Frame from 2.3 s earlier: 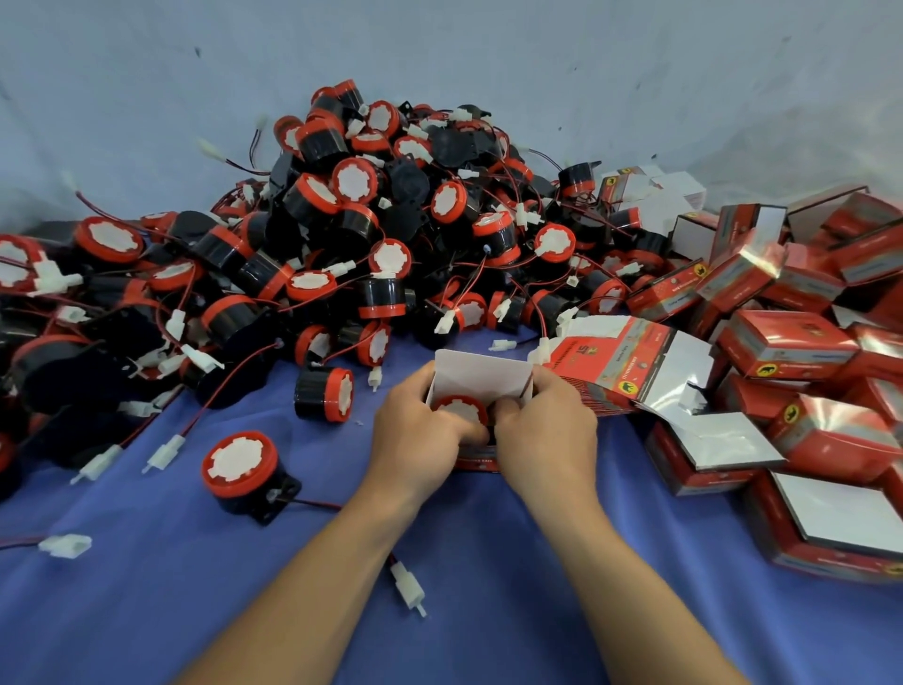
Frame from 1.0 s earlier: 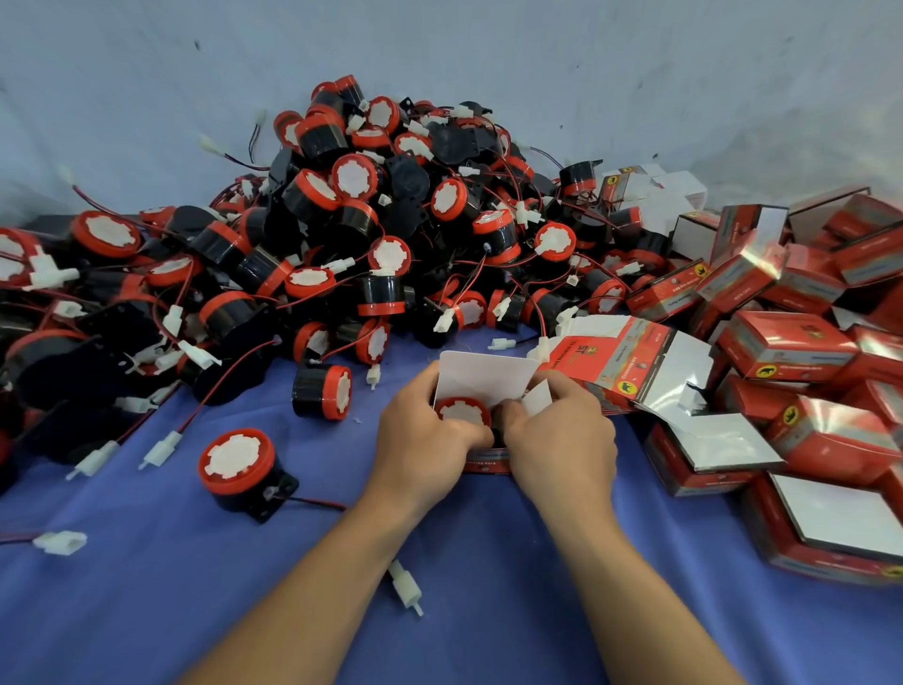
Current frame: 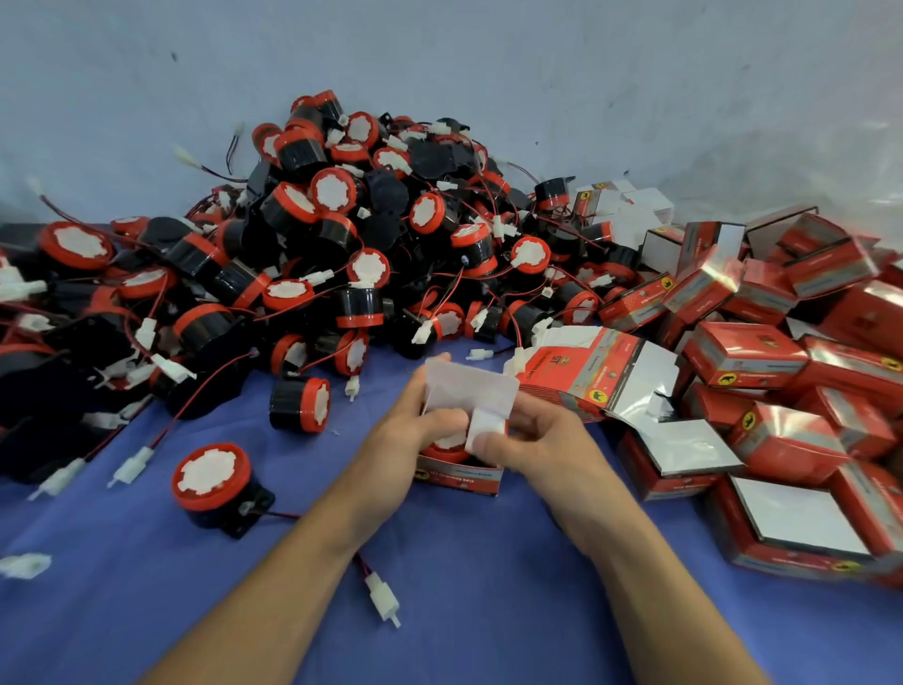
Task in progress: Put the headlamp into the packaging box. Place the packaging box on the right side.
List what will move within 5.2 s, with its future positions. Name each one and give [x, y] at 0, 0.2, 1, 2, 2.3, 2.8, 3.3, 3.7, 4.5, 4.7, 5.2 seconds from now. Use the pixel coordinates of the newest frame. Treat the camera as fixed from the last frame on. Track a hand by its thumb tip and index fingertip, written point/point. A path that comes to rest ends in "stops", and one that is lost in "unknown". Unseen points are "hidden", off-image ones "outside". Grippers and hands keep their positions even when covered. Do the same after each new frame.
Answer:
red packaging box: [464, 435] [464, 438] [468, 441] [468, 448] [466, 449] [463, 443] [469, 428] [490, 433] [716, 210] stops
red packaging box: [598, 370] [598, 370] [598, 370] [598, 370] [598, 370] [598, 370] [598, 370] [598, 370] [603, 378] [606, 376] [603, 342]
left hand: [465, 412]/[469, 362] [422, 402]/[469, 383] [458, 474]/[473, 413] [451, 435]/[470, 411] [450, 427]/[470, 410] [465, 442]/[464, 382] [483, 478]/[474, 421] [518, 483]/[511, 417] [576, 423]/[602, 364] [580, 410]/[606, 371] [575, 373]/[547, 317]
right hand: [473, 433]/[464, 398] [478, 437]/[464, 403] [480, 475]/[472, 410] [500, 412]/[473, 412] [494, 432]/[476, 411] [485, 448]/[475, 415] [492, 461]/[486, 414] [510, 478]/[508, 418] [628, 377]/[614, 361] [624, 375]/[616, 358] [664, 330]/[630, 321]

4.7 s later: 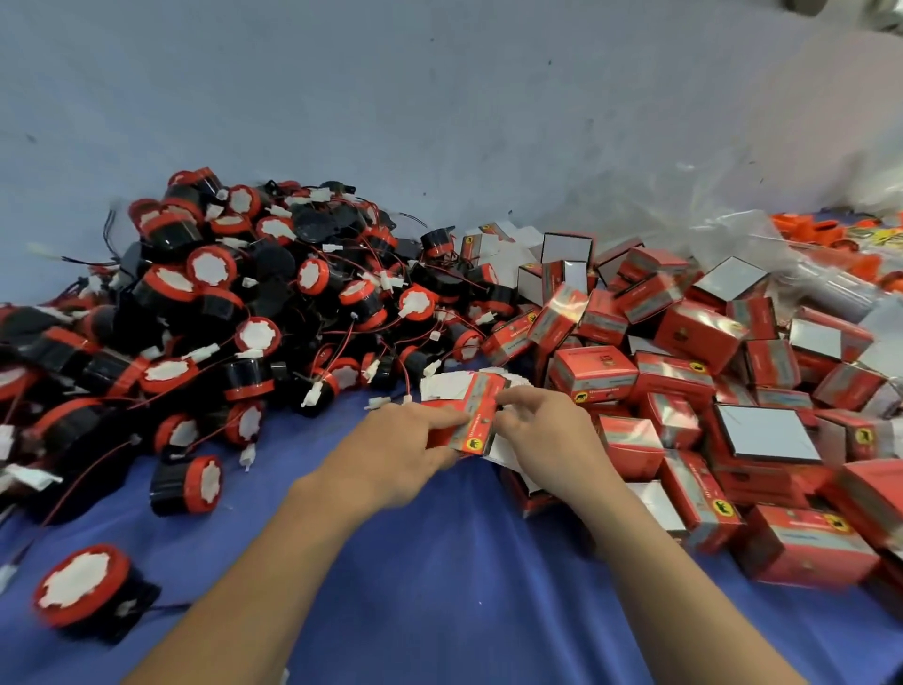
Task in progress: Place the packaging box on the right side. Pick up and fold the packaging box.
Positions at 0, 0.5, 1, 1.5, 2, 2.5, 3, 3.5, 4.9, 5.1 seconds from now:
red packaging box: [477, 414] [469, 385] [483, 312] [381, 445] [335, 500] [358, 453] [355, 471] [353, 457] [353, 471] [359, 468]
left hand: [460, 447]/[480, 407] [453, 413]/[425, 366] [445, 415]/[432, 381] [332, 419]/[349, 419] [295, 471]/[323, 455] [351, 496]/[369, 431] [347, 509]/[366, 425] [314, 465]/[301, 373] [318, 432]/[352, 419] [335, 476]/[348, 410]
right hand: [492, 410]/[487, 395] [514, 369]/[488, 364] [546, 325]/[522, 328] [420, 454]/[398, 438] [364, 537]/[331, 469] [350, 515]/[363, 424] [352, 513]/[349, 427] [408, 474]/[382, 450] [370, 479]/[367, 451] [376, 477]/[379, 451]

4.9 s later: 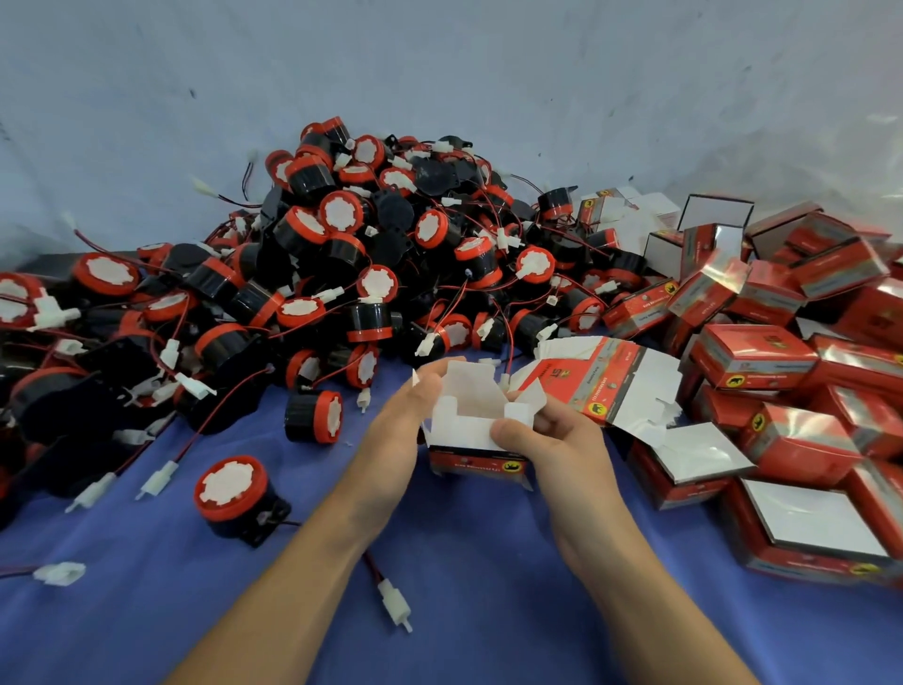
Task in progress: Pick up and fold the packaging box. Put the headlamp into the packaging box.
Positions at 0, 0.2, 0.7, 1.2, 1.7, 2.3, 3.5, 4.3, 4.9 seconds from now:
red packaging box: [477, 424] [481, 422] [500, 429] [512, 437] [509, 454] [502, 451] [472, 436] [439, 436] [431, 427]
left hand: [445, 378]/[481, 369] [457, 426]/[472, 362] [473, 419]/[493, 353] [490, 404]/[521, 385] [486, 420]/[514, 418] [473, 417]/[497, 380] [463, 410]/[476, 376] [417, 392]/[435, 397] [408, 385]/[397, 422]
right hand: [494, 434]/[490, 406] [499, 434]/[503, 407] [553, 384]/[492, 385] [519, 419]/[500, 398] [539, 412]/[520, 410] [505, 445]/[495, 405] [483, 480]/[454, 462] [512, 396]/[503, 373] [383, 329]/[346, 301]

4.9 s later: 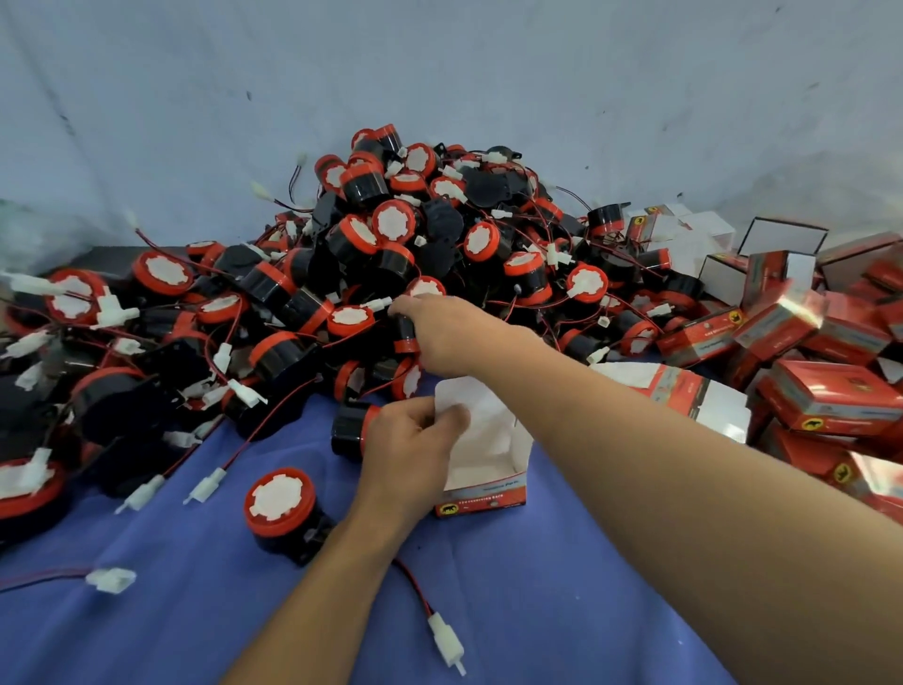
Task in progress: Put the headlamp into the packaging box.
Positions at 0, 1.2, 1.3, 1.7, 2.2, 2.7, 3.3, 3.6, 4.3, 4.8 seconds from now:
red packaging box: [483, 452] [488, 456] [488, 454] [489, 456] [489, 457] [483, 486] [487, 438] [507, 469] [493, 478] [491, 479]
red and black headlamp: [408, 332] [571, 491] [569, 488] [571, 499] [596, 535] [498, 425] [474, 471] [490, 474] [498, 492] [493, 484]
left hand: [461, 407]/[447, 443] [473, 407]/[484, 420] [475, 406]/[488, 417] [471, 407]/[486, 420] [472, 407]/[490, 418] [474, 411]/[493, 447] [477, 426]/[500, 429] [485, 455]/[516, 415] [504, 463]/[530, 459] [486, 464]/[505, 462]
right hand: [431, 343]/[394, 311] [561, 468]/[573, 430] [546, 479]/[568, 451] [550, 497]/[583, 487] [564, 509]/[573, 461] [506, 450]/[468, 386] [469, 480]/[459, 465] [555, 447]/[581, 396] [557, 445]/[537, 472] [514, 428]/[534, 469]

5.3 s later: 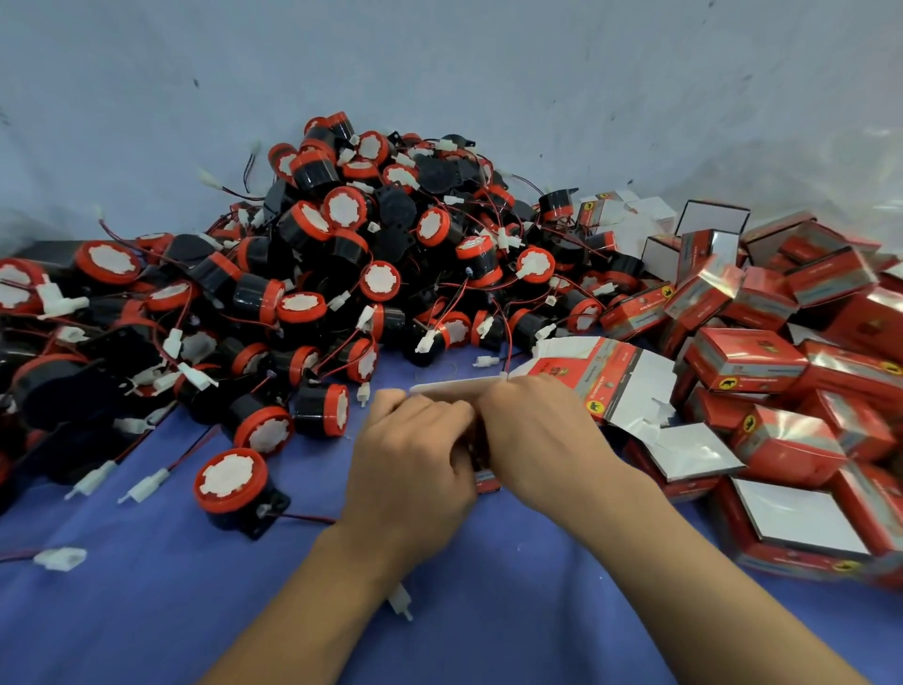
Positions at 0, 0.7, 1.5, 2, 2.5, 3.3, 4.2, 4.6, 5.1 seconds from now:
red packaging box: [476, 435] [466, 420] [474, 419] [465, 418] [470, 418] [469, 411] [465, 442] [464, 443] [464, 462]
left hand: [445, 429]/[459, 445] [457, 436]/[469, 434] [473, 437]/[495, 446] [472, 439]/[496, 446] [461, 431]/[482, 391] [499, 440]/[494, 426] [450, 422]/[470, 400] [445, 428]/[469, 400] [450, 434]/[467, 414]
right hand: [491, 415]/[488, 433] [484, 427]/[472, 433] [493, 408]/[467, 409] [504, 413]/[499, 391] [480, 422]/[491, 415] [523, 395]/[487, 412] [491, 426]/[483, 420] [485, 430]/[466, 401] [476, 443]/[465, 412]

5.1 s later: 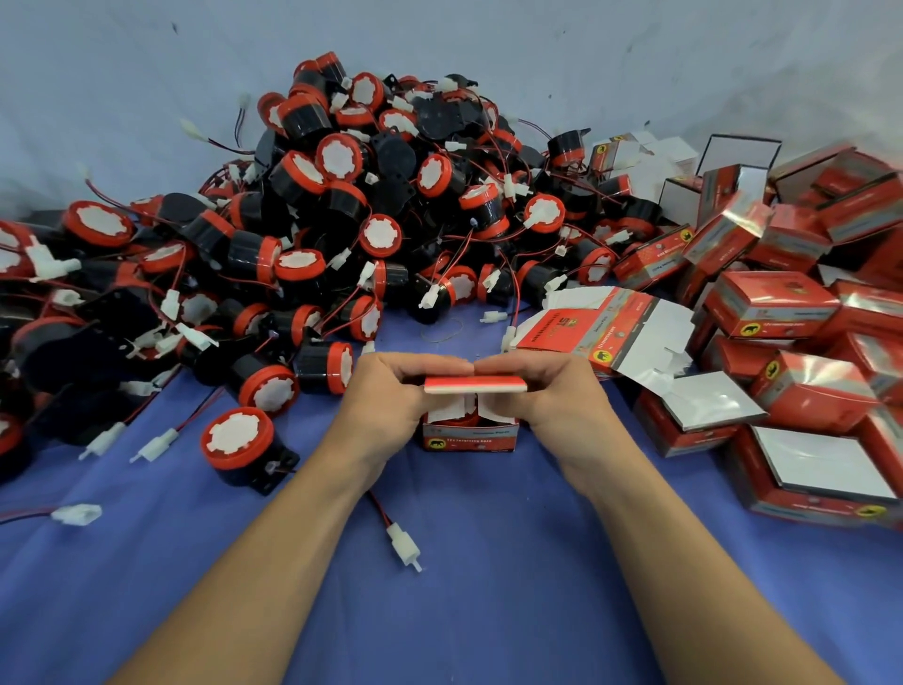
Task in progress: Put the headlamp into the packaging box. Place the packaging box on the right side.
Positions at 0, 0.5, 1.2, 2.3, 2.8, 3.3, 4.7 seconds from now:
red packaging box: [471, 417] [465, 426] [472, 425] [472, 430] [472, 424] [474, 425] [893, 128]
flat red packaging box: [611, 328] [611, 328] [611, 328] [611, 328] [611, 328] [611, 328] [638, 316]
left hand: [456, 389]/[473, 367] [415, 428]/[471, 396] [465, 418]/[486, 386] [458, 414]/[472, 397] [462, 421]/[471, 402] [457, 444]/[468, 387] [655, 329]/[653, 268]
right hand: [484, 397]/[471, 366] [482, 454]/[467, 391] [484, 425]/[471, 383] [492, 407]/[467, 393] [496, 425]/[492, 352] [502, 461]/[494, 386] [792, 155]/[761, 194]

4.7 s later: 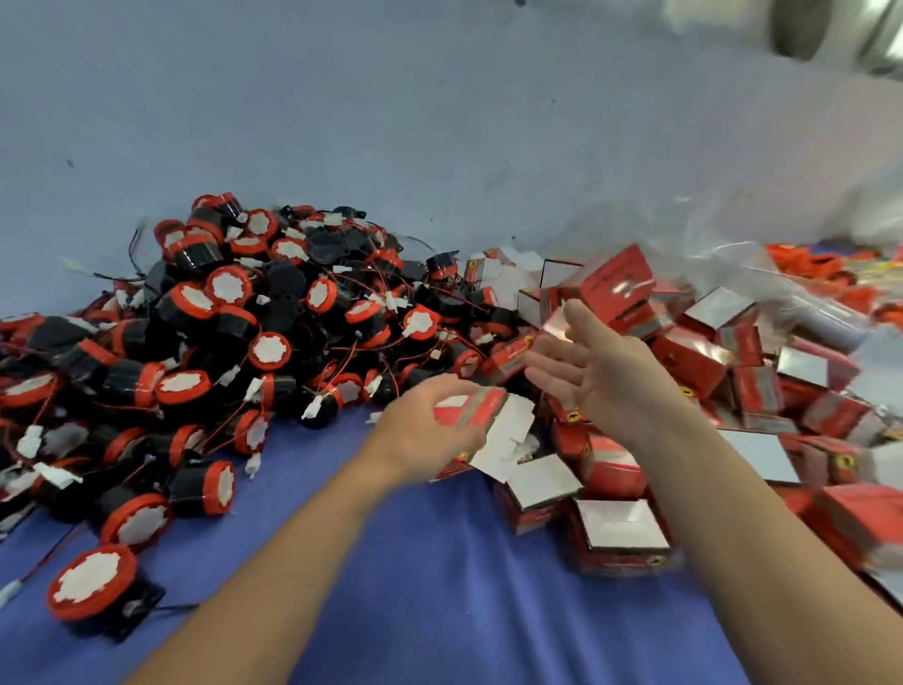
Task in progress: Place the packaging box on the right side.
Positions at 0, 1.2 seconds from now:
red packaging box: [614, 285] [596, 295]
flat red packaging box: [480, 417] [359, 385]
left hand: [489, 428]/[487, 378] [314, 388]/[317, 369]
right hand: [554, 304]/[548, 324] [448, 436]/[457, 395]

